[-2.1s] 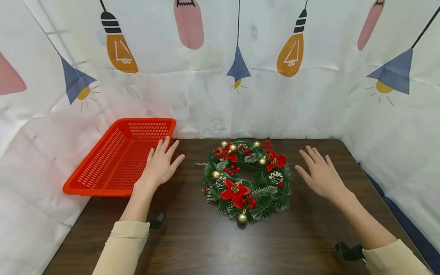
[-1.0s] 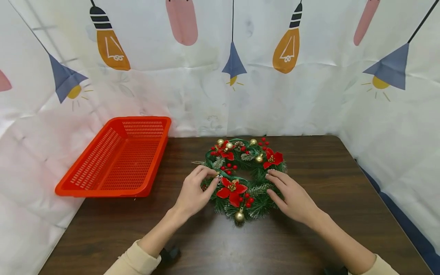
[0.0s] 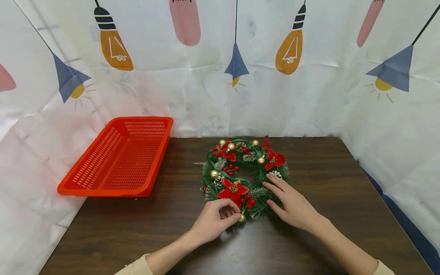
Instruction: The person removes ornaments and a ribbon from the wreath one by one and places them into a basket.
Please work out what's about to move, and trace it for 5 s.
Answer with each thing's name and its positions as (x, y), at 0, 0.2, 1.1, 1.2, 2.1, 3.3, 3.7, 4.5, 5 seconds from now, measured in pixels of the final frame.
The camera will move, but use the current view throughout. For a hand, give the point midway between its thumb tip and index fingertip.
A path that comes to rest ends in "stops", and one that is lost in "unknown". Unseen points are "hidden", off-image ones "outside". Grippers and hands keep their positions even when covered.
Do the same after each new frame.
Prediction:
gold ball ornament: (241, 218) (241, 218) (231, 212) (229, 210) (225, 207) (226, 193) (227, 191) (229, 192) (229, 196)
left hand: (234, 218) (235, 221) (227, 213) (225, 212) (222, 210) (223, 196) (223, 194) (227, 195) (227, 199)

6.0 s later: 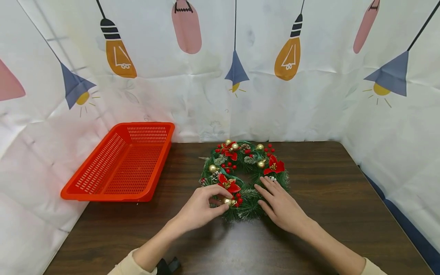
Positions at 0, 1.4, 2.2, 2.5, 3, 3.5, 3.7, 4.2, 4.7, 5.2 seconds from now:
gold ball ornament: (227, 202) (189, 174) (164, 162) (156, 161) (142, 162) (139, 166) (141, 167) hidden hidden hidden
left hand: (224, 205) (184, 176) (157, 162) (147, 160) (134, 161) (133, 165) (132, 166) (138, 160) (168, 161) (192, 166)

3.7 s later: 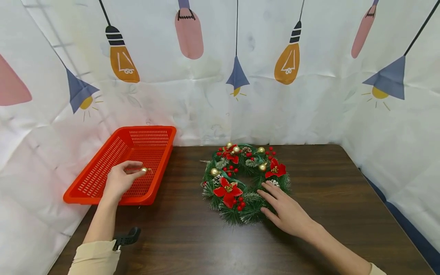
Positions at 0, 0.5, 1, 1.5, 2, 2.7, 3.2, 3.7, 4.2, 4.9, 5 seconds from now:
gold ball ornament: (214, 172) (214, 172) (214, 172) (214, 172) (215, 172) (218, 171) (221, 171) (224, 167) (228, 165) stops
left hand: (135, 169) (141, 163) (170, 164) (194, 168) (210, 172) (213, 172) (216, 173) (220, 169) (224, 168) stops

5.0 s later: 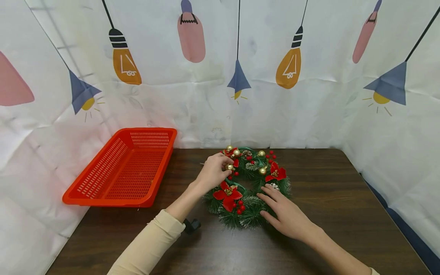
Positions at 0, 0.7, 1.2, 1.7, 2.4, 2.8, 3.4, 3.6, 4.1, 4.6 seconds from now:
gold ball ornament: (230, 167) (234, 171) (233, 169) (224, 166) (212, 162) (195, 158) (168, 155) (159, 155) (148, 157) (140, 160)
left hand: (227, 170) (231, 173) (229, 171) (220, 167) (207, 163) (190, 158) (161, 154) (151, 154) (141, 157) (133, 159)

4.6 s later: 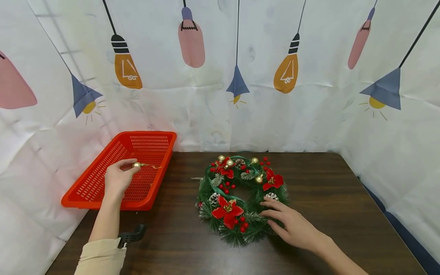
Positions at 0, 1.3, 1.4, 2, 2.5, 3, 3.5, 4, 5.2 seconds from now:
green Christmas wreath: (243, 198) (242, 207) (241, 209) (244, 205) (247, 199) stops
gold ball ornament: (137, 166) hidden hidden (125, 183) stops
gold ball ornament: (230, 163) (230, 163) (230, 163) (230, 163) (230, 163) (230, 163) (230, 163) (218, 184) (221, 180)
left hand: (130, 164) (143, 164) (145, 163) (165, 164) (183, 173) (197, 183) (210, 182) (214, 185) (217, 182)
right hand: (258, 222) (268, 224) (270, 222) (275, 196) (274, 181) (264, 193) (253, 213) stops

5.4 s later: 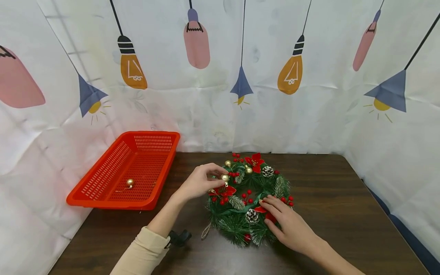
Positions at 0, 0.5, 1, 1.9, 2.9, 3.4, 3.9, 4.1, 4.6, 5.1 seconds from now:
gold ball ornament: (225, 178) (217, 174) (199, 168) (174, 162) (148, 167) (141, 165) (116, 196) stops
left hand: (220, 180) (211, 175) (193, 169) (166, 162) (141, 166) (133, 166) (141, 167) (145, 167) (164, 169) (182, 176)

